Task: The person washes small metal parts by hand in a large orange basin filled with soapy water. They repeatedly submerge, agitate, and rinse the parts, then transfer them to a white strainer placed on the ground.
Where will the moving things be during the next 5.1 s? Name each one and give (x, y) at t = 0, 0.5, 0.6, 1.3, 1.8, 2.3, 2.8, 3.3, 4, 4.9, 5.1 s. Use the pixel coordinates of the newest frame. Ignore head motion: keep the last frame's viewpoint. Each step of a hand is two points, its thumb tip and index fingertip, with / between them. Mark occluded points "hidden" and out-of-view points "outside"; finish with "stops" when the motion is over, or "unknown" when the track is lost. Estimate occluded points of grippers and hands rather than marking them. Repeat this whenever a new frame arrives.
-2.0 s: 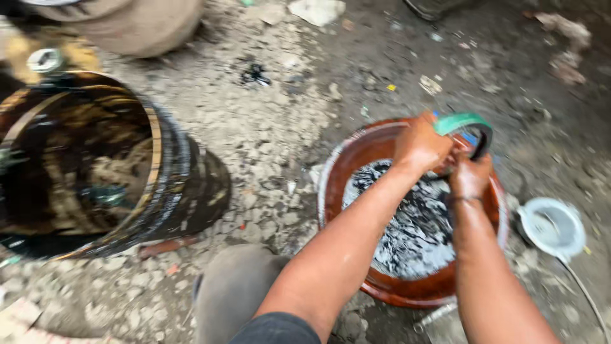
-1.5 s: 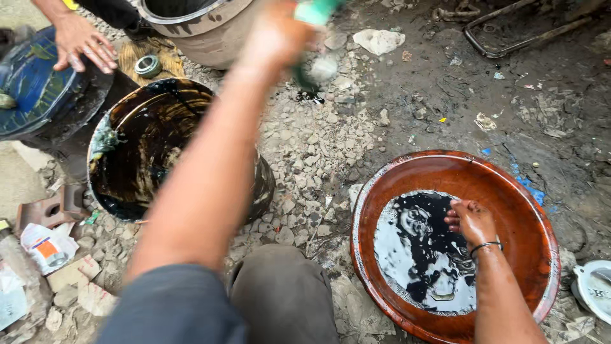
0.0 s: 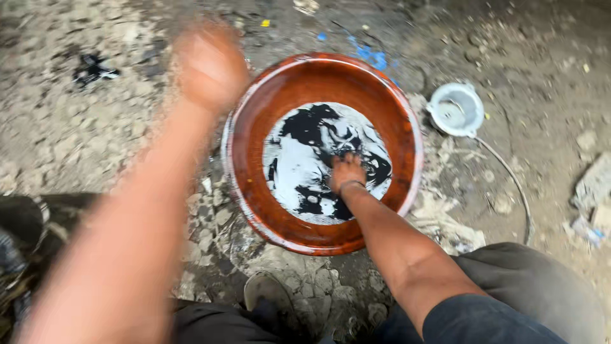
metal roller bearing: hidden hidden hidden (258, 209) (249, 192) (265, 191) (281, 190) (277, 191) (270, 176) (291, 190) (285, 194)
dark wet rag: hidden (328, 143) (325, 147) (287, 161) (253, 174) (277, 181) (299, 186) (303, 190) (276, 166) (309, 165) (297, 179)
left hand: (222, 34)/(221, 31) (330, 204)/(325, 205) (324, 205)/(321, 207) (240, 201)/(249, 196) (250, 175)/(266, 175) (274, 173)/(281, 178) (260, 176)/(269, 178) (257, 172)/(268, 172) (272, 169)/(280, 166) (286, 167)/(292, 168) (280, 171)/(285, 173)
right hand: (327, 183)/(336, 161) (328, 148)/(329, 143) (327, 147)/(325, 145) (292, 175)/(295, 153) (252, 178)/(252, 167) (279, 163)/(275, 161) (275, 173)/(285, 180) (312, 181)/(308, 175) (270, 165)/(278, 155) (319, 149)/(323, 134) (296, 173)/(294, 161)

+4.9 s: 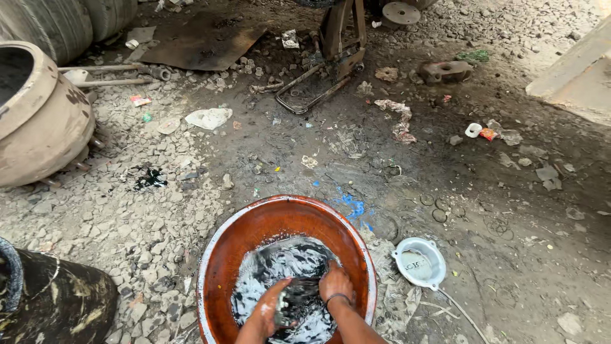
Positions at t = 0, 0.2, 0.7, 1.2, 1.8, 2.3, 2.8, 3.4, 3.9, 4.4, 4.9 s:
metal roller bearing: (285, 306) (279, 308) (268, 302) (278, 292) (276, 295) (279, 289) (281, 297) (285, 295) (282, 292) (279, 284) (273, 282)
dark wet rag: (310, 290) (295, 299) (301, 301) (307, 303) (285, 296) (294, 289) (289, 307) (294, 282) (292, 284) (295, 298) (280, 311)
left hand: (287, 281)/(294, 286) (282, 283)/(286, 288) (264, 275)/(273, 285) (269, 272)/(280, 269) (269, 275)/(277, 275) (273, 269)/(283, 270) (275, 274)/(279, 274) (281, 276)/(282, 274) (272, 271)/(278, 268) (270, 272)/(276, 269) (274, 271)/(272, 265)
right hand: (323, 276)/(331, 264) (296, 293)/(299, 280) (325, 288)/(324, 269) (313, 302)/(316, 294) (279, 283)/(278, 282) (294, 285)/(298, 289) (278, 282)/(282, 277) (288, 281)/(289, 280) (285, 279)/(282, 278) (288, 278)/(288, 281) (275, 286)/(275, 288)

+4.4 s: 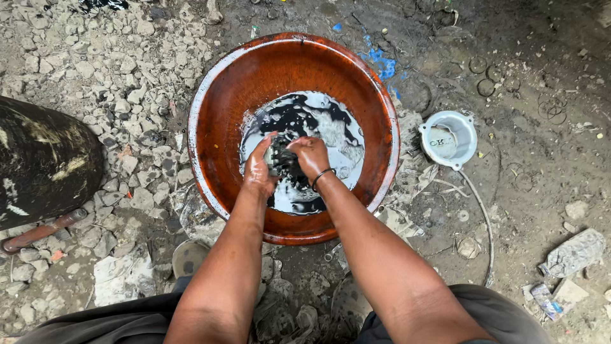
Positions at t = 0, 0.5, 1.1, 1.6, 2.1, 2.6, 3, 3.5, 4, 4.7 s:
metal roller bearing: (279, 156) (271, 152) (272, 161) (277, 160) (287, 165) (284, 159) hidden hidden hidden (280, 150)
dark wet rag: (296, 170) (280, 182) (313, 162) (309, 179) (302, 164) (332, 148) (329, 151) (331, 155) (331, 159) (330, 161)
left hand: (268, 142)/(275, 138) (272, 140)/(269, 133) (254, 138)/(265, 154) (279, 153)/(278, 146) (292, 154)/(295, 149) (300, 163)/(287, 145) (293, 185)/(290, 160) (293, 162)/(294, 139) (291, 162)/(295, 139) (293, 168)/(285, 140)
right hand: (289, 149)/(288, 152) (274, 157)/(274, 160) (309, 186)/(314, 165) (314, 169)/(315, 165) (299, 168)/(304, 159) (330, 156)/(342, 138) (326, 156)/(337, 144) (325, 159)/(334, 149) stops

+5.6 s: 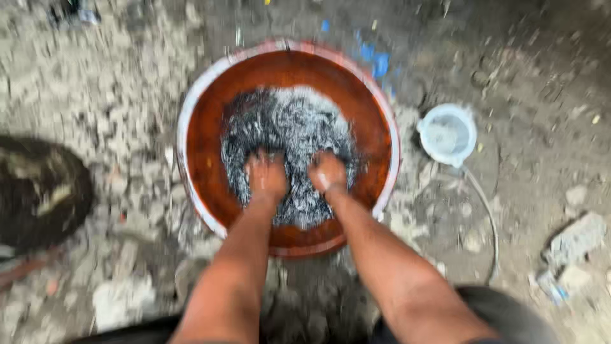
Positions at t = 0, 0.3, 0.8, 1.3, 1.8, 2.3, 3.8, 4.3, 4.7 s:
metal roller bearing: hidden hidden (276, 154) (277, 160) (277, 166) (273, 161) (290, 154) (289, 156) (273, 157)
dark wet rag: (319, 165) (319, 165) (315, 167) (311, 169) (307, 170) (303, 167) (299, 164) (299, 165) (320, 140)
left hand: (276, 171)/(279, 151) (283, 170)/(275, 145) (282, 163)/(274, 136) (285, 175)/(277, 142) (259, 139)/(278, 151) (260, 137)/(276, 138) (283, 129)/(280, 128) (284, 130)/(284, 130) (263, 139)/(272, 137)
right hand: (314, 161)/(318, 154) (313, 163)/(319, 154) (312, 165)/(320, 149) (309, 166)/(316, 146) (311, 177)/(312, 157) (304, 163)/(308, 154) (293, 146)/(294, 144) (296, 141)/(295, 136) (339, 119)/(337, 119)

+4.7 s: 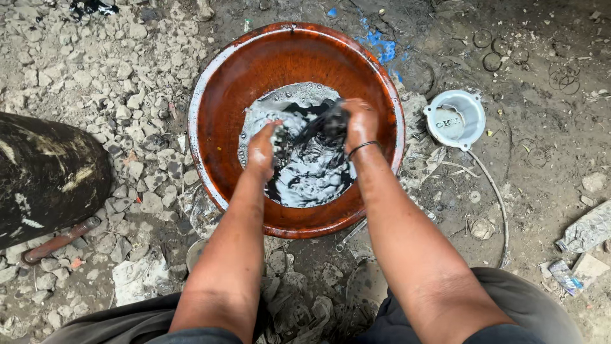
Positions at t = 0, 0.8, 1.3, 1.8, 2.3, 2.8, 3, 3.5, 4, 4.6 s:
metal roller bearing: (280, 142) (280, 147) (290, 153) (293, 160) (296, 158) (278, 156) (279, 153) (280, 149) (286, 146) (288, 150)
dark wet rag: (327, 125) (309, 141) (308, 152) (317, 162) (324, 153) (328, 154) (321, 154) (297, 146) (302, 154) (312, 163)
left hand: (270, 124)/(279, 122) (263, 118)/(280, 127) (290, 133)/(296, 134) (305, 139)/(307, 141) (311, 147)/(309, 144) (276, 129)/(277, 138) (270, 128)/(278, 140) (268, 123)/(274, 131) (276, 119)/(283, 131) (288, 124)/(289, 131)
right hand: (346, 105)/(344, 105) (309, 134)/(308, 123) (303, 140)/(309, 135) (315, 139)/(316, 139) (334, 128)/(341, 130) (342, 145)/(353, 128) (338, 156)/(328, 141) (294, 147)/(296, 144) (306, 144)/(299, 140) (307, 149)/(310, 145)

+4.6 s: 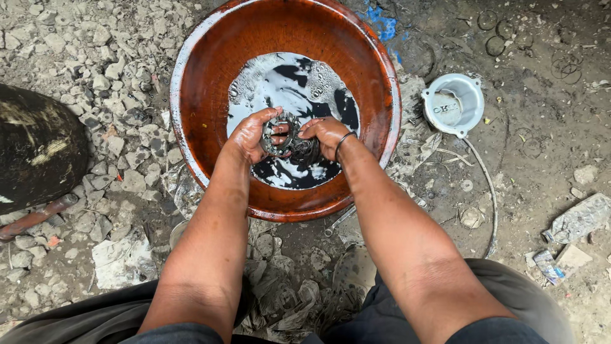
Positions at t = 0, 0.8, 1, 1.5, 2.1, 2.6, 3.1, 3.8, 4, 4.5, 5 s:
metal roller bearing: (281, 134) (282, 129) (275, 129) (269, 123) (266, 117) (262, 119) (253, 107) (263, 116) (261, 111) (274, 118) (281, 139)
dark wet rag: (305, 148) (341, 113) (311, 147) (289, 128) (288, 137) hidden hidden (276, 141) (280, 143) (294, 145) (301, 148)
left hand: (281, 106)/(282, 114) (280, 107)/(281, 111) (268, 101)/(268, 110) (250, 102)/(260, 106) (249, 92)/(260, 103) (244, 97)/(250, 109) (230, 88)/(257, 89) (246, 95)/(253, 97) (239, 93)/(250, 94) (256, 94)/(268, 99) (281, 110)/(282, 120)
right hand: (301, 134)/(304, 129) (347, 115)/(352, 110) (325, 149)/(320, 143) (291, 130)/(288, 123) (287, 126)/(294, 123) (286, 130)/(285, 122) (319, 141)/(325, 136) (279, 131)/(274, 122) (279, 124)/(275, 120) (303, 139)/(302, 137) (296, 160)/(304, 158)

